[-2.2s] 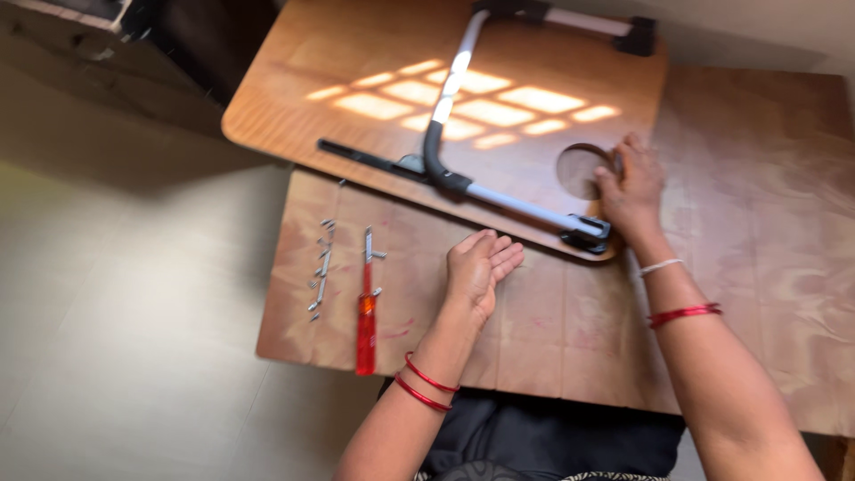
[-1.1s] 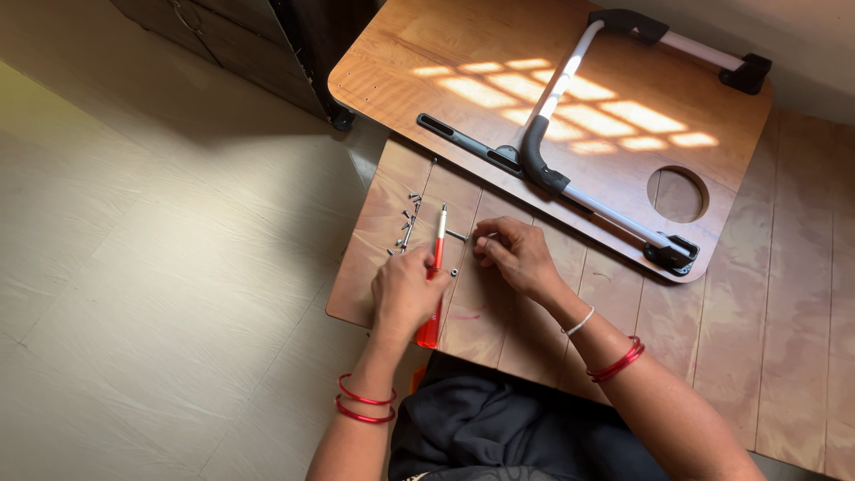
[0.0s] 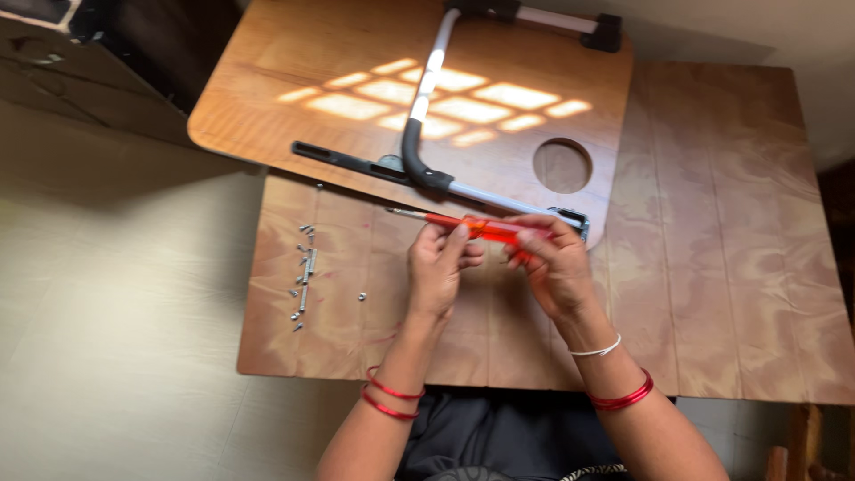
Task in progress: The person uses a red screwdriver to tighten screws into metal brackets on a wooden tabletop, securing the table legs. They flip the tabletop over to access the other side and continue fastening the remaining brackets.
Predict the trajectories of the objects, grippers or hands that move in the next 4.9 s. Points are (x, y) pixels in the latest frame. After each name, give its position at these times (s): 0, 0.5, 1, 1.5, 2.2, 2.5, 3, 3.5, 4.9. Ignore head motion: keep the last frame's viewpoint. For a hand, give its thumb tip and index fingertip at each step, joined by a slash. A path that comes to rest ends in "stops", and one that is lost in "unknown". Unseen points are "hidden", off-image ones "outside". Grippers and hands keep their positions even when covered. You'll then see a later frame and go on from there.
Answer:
red screwdriver: (474, 228) (679, 208) (678, 188) (677, 185) (655, 180) (649, 189) (654, 177) (635, 187) (643, 187)
left hand: (462, 225)/(465, 225) (589, 260)/(577, 195) (589, 258)/(575, 212) (592, 255)/(576, 209) (594, 256)/(576, 208) (591, 256)/(575, 206) (627, 199)/(626, 177) (642, 199)/(640, 175) (578, 248)/(579, 214)
right hand: (525, 233)/(521, 221) (759, 190)/(761, 174) (733, 160)/(763, 130) (727, 160)/(753, 131) (698, 149)/(711, 127) (732, 128)/(691, 152) (737, 105)/(695, 142) (692, 104)/(664, 111) (682, 162)/(683, 147)

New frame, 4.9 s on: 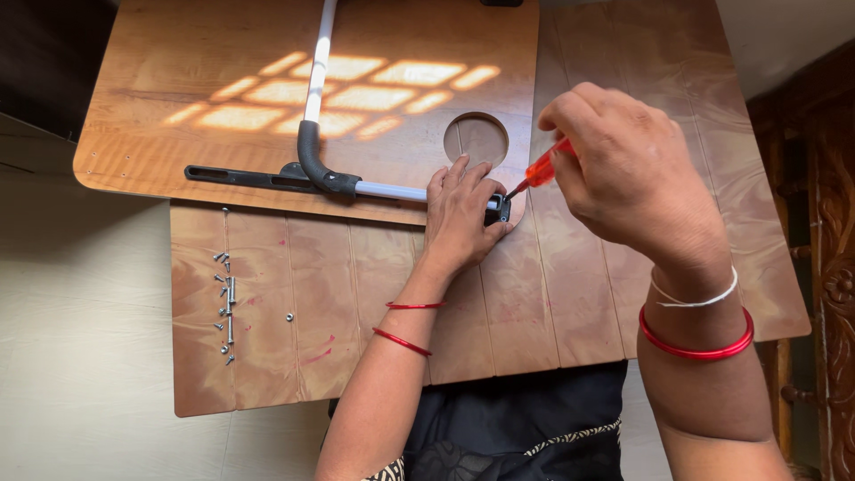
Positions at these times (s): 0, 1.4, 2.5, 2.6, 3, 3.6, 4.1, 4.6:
red screwdriver: (548, 163) (544, 165) (556, 161) (551, 163) (553, 158) (564, 161) (561, 157) (554, 141)
left hand: (506, 229)/(500, 194) (507, 227)/(499, 190) (510, 216)/(503, 183) (509, 215)/(502, 183) (510, 214)/(499, 179) (508, 214)/(499, 179) (507, 215)/(498, 179) (508, 213)/(492, 165)
right hand: (556, 145)/(555, 129) (536, 136)/(580, 127) (551, 125)/(590, 108) (539, 128)/(568, 94) (552, 125)/(586, 124) (560, 129)/(589, 103) (565, 127)/(584, 87) (549, 140)/(568, 100)

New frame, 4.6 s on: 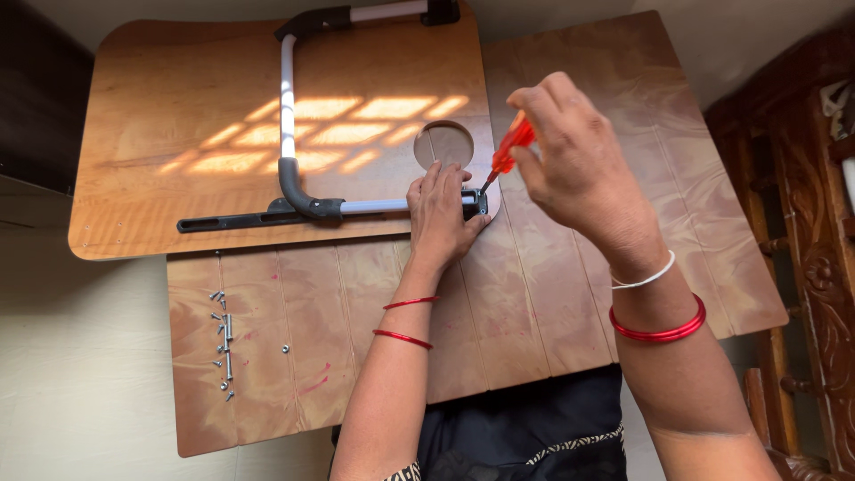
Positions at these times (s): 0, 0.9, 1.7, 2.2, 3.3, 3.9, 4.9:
red screwdriver: (510, 147) (508, 163) (516, 150) (520, 140) (523, 162) (536, 150) (331, 293)
left hand: (486, 220)/(466, 176) (485, 219)/(475, 187) (471, 214)/(479, 196) (469, 216)/(480, 194) (474, 216)/(480, 194) (485, 210)/(484, 193) (245, 354)/(240, 340)
right hand: (506, 147)/(517, 110) (508, 142)/(520, 107) (516, 141)/(521, 98) (505, 142)/(527, 107) (510, 131)/(536, 102) (539, 106)/(556, 94) (328, 261)/(339, 257)

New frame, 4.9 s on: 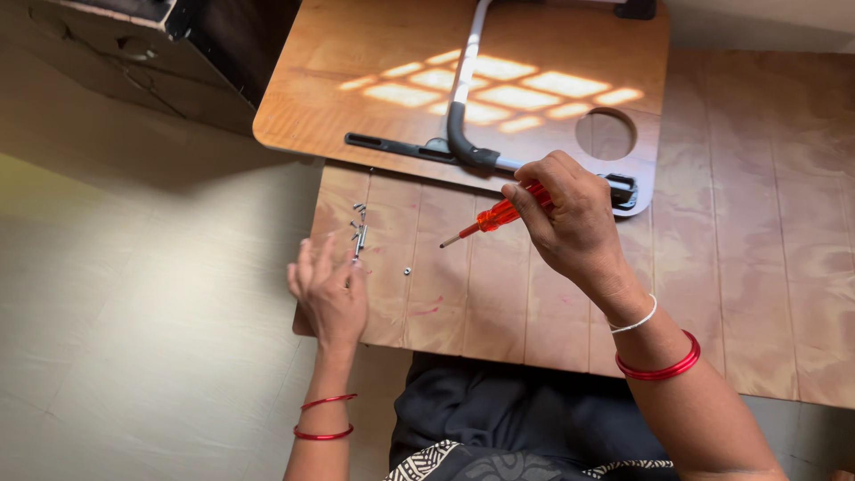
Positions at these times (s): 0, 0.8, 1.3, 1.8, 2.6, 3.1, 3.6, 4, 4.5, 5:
red screwdriver: (498, 215) (570, 219) (652, 207) (744, 180) (722, 176) (718, 160) (726, 161) (719, 160) (714, 161) (709, 163)
left hand: (359, 264)/(357, 252) (516, 251)/(508, 213) (562, 239)/(555, 230) (618, 230)/(624, 171) (624, 225)/(621, 171) (615, 224)/(637, 175) (615, 224)/(627, 166) stops
right hand: (507, 185)/(520, 184) (585, 190)/(595, 196) (705, 183)/(700, 182) (780, 158)/(818, 141) (740, 152)/(779, 137) (730, 137)/(755, 108) (752, 134)/(777, 109) (735, 139)/(758, 111) (727, 139)/(751, 111) (727, 138)/(750, 113)

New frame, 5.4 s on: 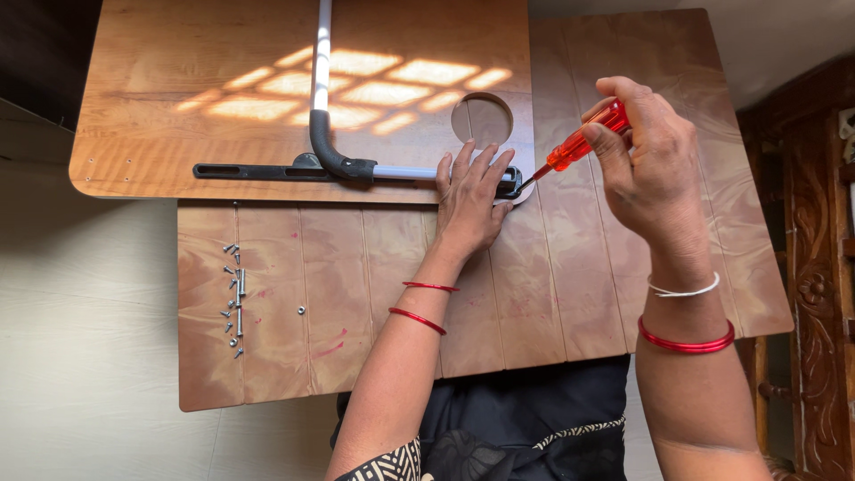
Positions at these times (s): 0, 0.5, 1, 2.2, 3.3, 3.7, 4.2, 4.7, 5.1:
red screwdriver: (572, 148) (580, 138) (565, 132) (576, 140) (539, 149) (537, 145) (545, 142) (548, 149) (553, 152)
left hand: (509, 209)/(511, 151) (508, 207)/(520, 157) (539, 169)/(542, 137) (543, 169)/(544, 156) (529, 170)/(521, 171) (538, 166)/(517, 170) (523, 176)/(520, 167) (524, 177)/(523, 171) (529, 181)/(520, 173)
right hand: (582, 121)/(598, 89) (597, 111)/(609, 82) (568, 120)/(560, 86) (619, 57)/(594, 94) (521, 60)/(523, 78) (517, 117)/(555, 121) (533, 121)/(578, 117) (541, 133)/(562, 121) (572, 134)/(571, 130)

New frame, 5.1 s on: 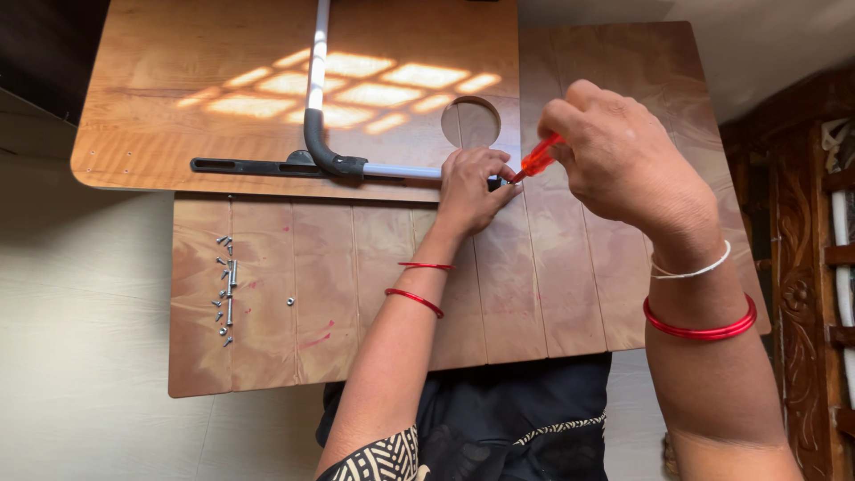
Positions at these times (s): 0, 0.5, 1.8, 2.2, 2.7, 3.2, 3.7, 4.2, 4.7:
red screwdriver: (538, 158) (535, 155) (552, 150) (553, 155) (557, 159) (556, 162) (558, 155) (573, 180) (557, 168)
left hand: (519, 187)/(511, 179) (520, 188)/(510, 183) (501, 199)/(514, 171) (505, 196)/(510, 175) (495, 193)/(509, 182) (493, 195)/(506, 184) (493, 199)/(505, 186) (496, 204)/(503, 190) (497, 206)/(503, 188)
right hand: (556, 141)/(555, 137) (534, 140)/(550, 130) (552, 132)/(564, 112) (552, 126)/(573, 110) (555, 127)/(587, 127) (556, 136)/(584, 138) (562, 139)/(570, 121) (556, 112)/(603, 100) (557, 130)/(582, 100)

